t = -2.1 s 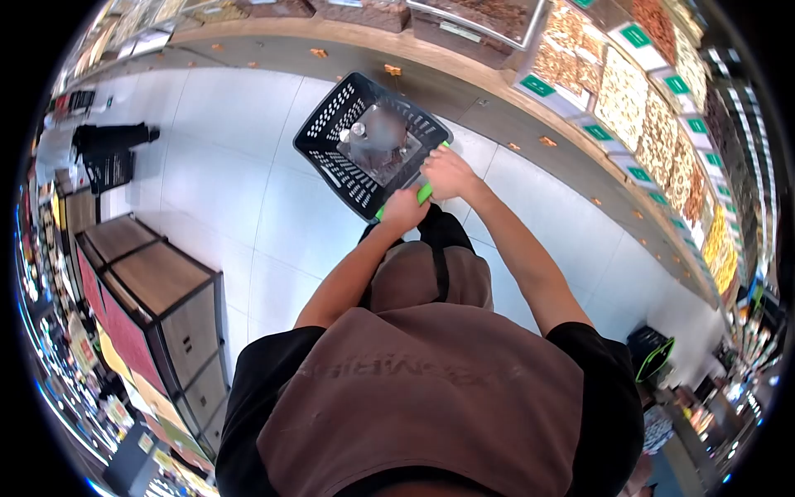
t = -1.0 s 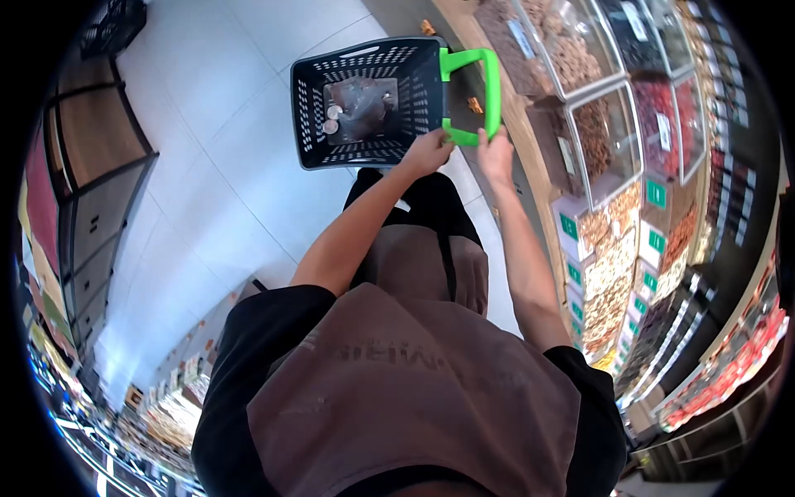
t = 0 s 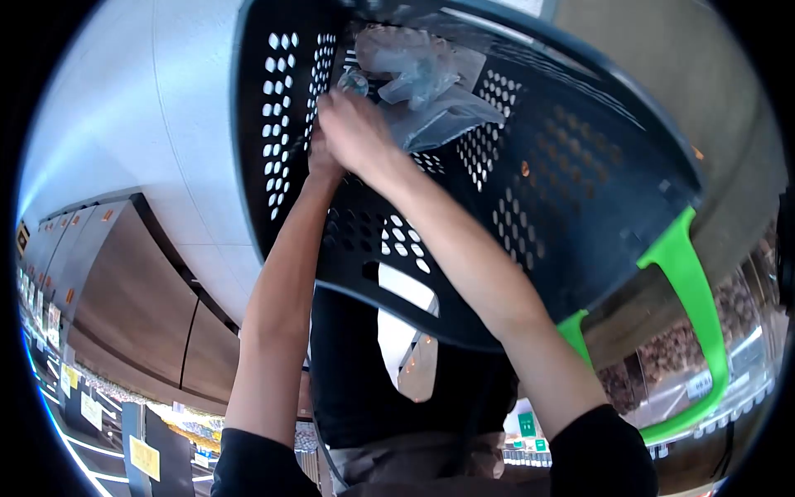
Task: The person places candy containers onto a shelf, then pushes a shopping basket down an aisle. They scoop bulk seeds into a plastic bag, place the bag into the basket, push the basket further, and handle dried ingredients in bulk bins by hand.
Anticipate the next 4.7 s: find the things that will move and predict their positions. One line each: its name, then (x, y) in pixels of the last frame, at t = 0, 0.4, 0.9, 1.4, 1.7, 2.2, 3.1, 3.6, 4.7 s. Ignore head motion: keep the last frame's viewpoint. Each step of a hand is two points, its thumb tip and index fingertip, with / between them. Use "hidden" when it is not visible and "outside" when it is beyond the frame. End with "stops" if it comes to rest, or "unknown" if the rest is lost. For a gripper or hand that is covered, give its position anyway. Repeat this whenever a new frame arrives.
clear jar of colorful candy: (377, 343) (381, 422) (387, 492) outside outside outside outside outside (654, 471)
clear jar of colorful candy: (353, 83) (370, 173) (426, 412) outside outside outside (554, 496) (568, 491) (642, 461)
left hand: (351, 130)/(348, 107) (352, 124)/(341, 99) (356, 412)/(358, 381) outside outside outside outside/(583, 488) (602, 488)/(597, 479) (651, 472)/(656, 472)
right hand: (333, 124)/(331, 109) (357, 105)/(344, 85) (434, 418)/(438, 407) outside outside outside outside/(569, 488) (580, 491)/(584, 482) (640, 469)/(645, 465)

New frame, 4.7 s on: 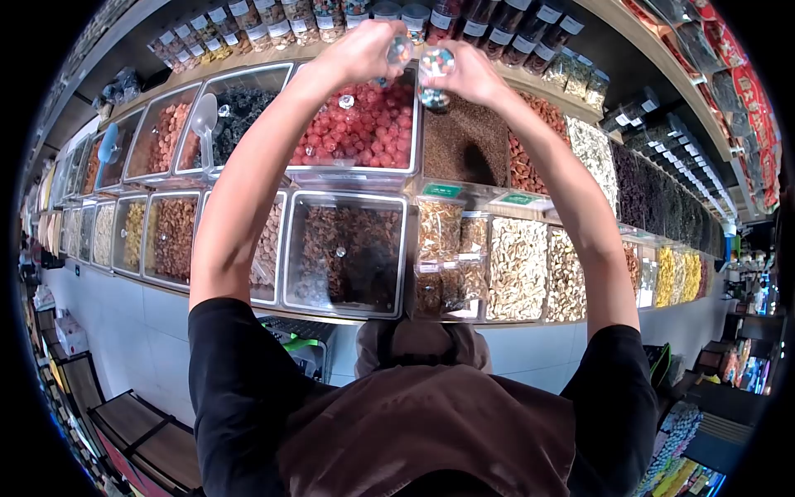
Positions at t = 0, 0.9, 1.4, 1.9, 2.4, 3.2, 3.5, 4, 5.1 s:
black shopping basket with green handle: (302, 348) (302, 348) (302, 348) (302, 348) (275, 381) (323, 388) (331, 391) (316, 401) (242, 388)
clear jar of colorful candy: (395, 52) (386, 7) (385, 6) hidden hidden hidden hidden hidden hidden
clear jar of colorful candy: (435, 75) (414, 7) (413, 8) hidden hidden hidden hidden hidden hidden
left hand: (399, 62)/(403, 34) outside outside (269, 339)/(267, 342) (275, 331)/(278, 335) (374, 403)/(372, 405) (384, 411)/(379, 414) (373, 415)/(373, 412) (296, 402)/(296, 402)
right hand: (424, 85)/(434, 57) outside outside (440, 278)/(442, 267) (440, 286)/(442, 275) (430, 354)/(429, 342) (410, 391)/(400, 376) (383, 400)/(375, 393) (292, 387)/(293, 382)

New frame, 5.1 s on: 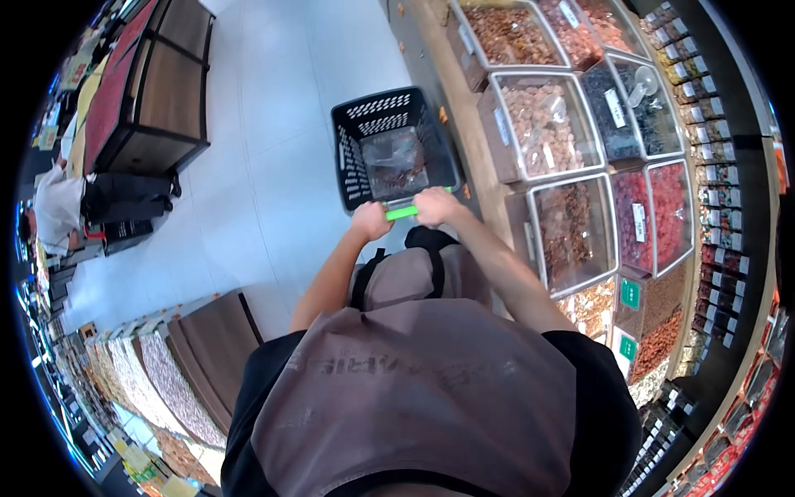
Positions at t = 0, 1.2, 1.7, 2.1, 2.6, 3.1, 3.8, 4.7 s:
black shopping basket with green handle: (394, 152) (352, 60) (344, 33) (344, 16) outside outside outside outside
left hand: (390, 221)/(383, 219) (358, 109)/(353, 112) (339, 73)/(336, 75) (335, 51)/(334, 48) (338, 24)/(334, 26) (340, 12)/(330, 15) outside outside
right hand: (422, 216)/(424, 214) (384, 101)/(389, 100) (362, 63)/(371, 63) (356, 44)/(363, 46) (352, 20)/(358, 21) (353, 4)/(357, 5) outside outside

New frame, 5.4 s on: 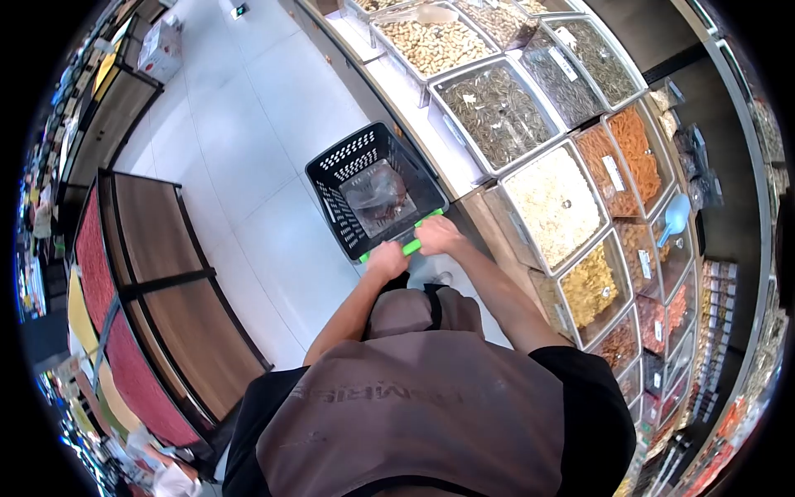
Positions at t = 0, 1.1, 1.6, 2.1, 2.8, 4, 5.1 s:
black shopping basket with green handle: (376, 193) (345, 153) (325, 114) (310, 86) (278, 59) (272, 49) (288, 65)
left hand: (407, 257)/(400, 255) (376, 209)/(370, 211) (345, 159)/(340, 163) (321, 122)/(317, 126) (295, 77)/(292, 90) (301, 41)/(307, 40) (315, 1)/(322, 15)
right hand: (425, 246)/(428, 241) (395, 202)/(399, 196) (361, 152)/(366, 146) (333, 110)/(337, 107) (305, 75)/(310, 73) (284, 29)/(287, 16) (315, 182)/(316, 194)

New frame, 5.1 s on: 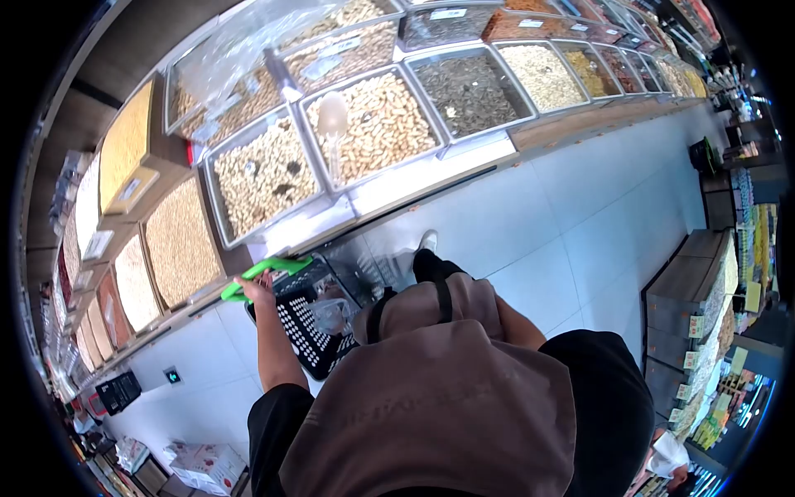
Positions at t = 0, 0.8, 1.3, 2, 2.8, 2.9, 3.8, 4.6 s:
large clear plastic bag: (242, 56) (242, 56) (271, 31) (362, 103) (354, 111) (359, 113) (406, 124) (413, 121)
clear square bin lid: (470, 91) (470, 91) (470, 91) (470, 91) (470, 91) (468, 92) (558, 58) (574, 70)
left hand: (234, 277)/(254, 269) (238, 141)/(256, 143) (251, 90)/(256, 93) (389, 185)/(387, 175) (328, 161)/(334, 157) (331, 163)/(336, 164) (379, 168)/(373, 171) (374, 158)/(374, 167)
right hand: (472, 285)/(480, 286) (471, 238)/(474, 239) (475, 230)/(480, 233) (412, 122)/(405, 128) (467, 85)/(477, 77) (466, 86)/(472, 80) (569, 61)/(572, 57) (578, 65)/(580, 63)

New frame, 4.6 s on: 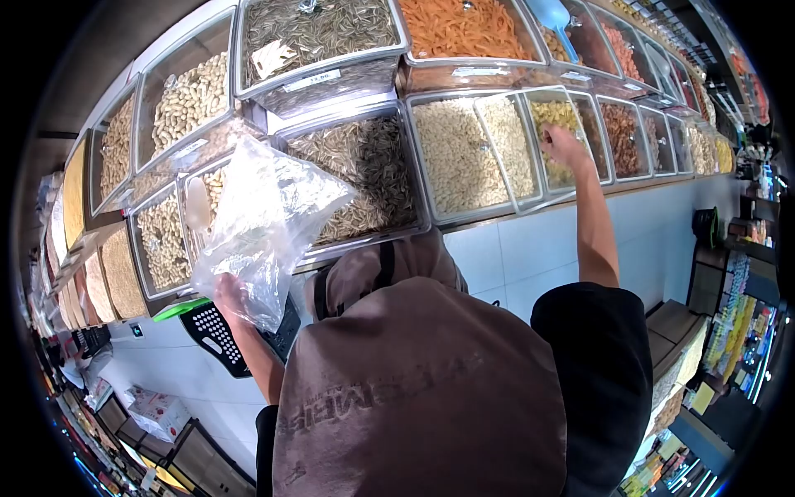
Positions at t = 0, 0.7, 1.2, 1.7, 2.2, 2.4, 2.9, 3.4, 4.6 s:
large clear plastic bag: (267, 226) (159, 330) (134, 391) (109, 350) (218, 236) (235, 239) (239, 236) (231, 238) (239, 241)
translucent white plastic scoop: (197, 209) (197, 209) (197, 209) (179, 225) (373, 201) (387, 201) (389, 203) hidden (385, 159)
left hand: (223, 272)/(229, 273) (127, 399)/(121, 387) (130, 446)/(132, 445) (115, 365)/(116, 354) (273, 199)/(271, 209) (282, 207)/(276, 214) (290, 208)/(272, 187) (284, 210)/(268, 187) (271, 206)/(269, 184)
right hand: (544, 142)/(549, 137) (523, 129)/(530, 116) (219, 269)/(207, 266) (188, 260)/(179, 256) (395, 200)/(398, 195) (412, 206)/(420, 200) (406, 224)/(420, 216) (349, 187)/(365, 197) (393, 192)/(412, 196)

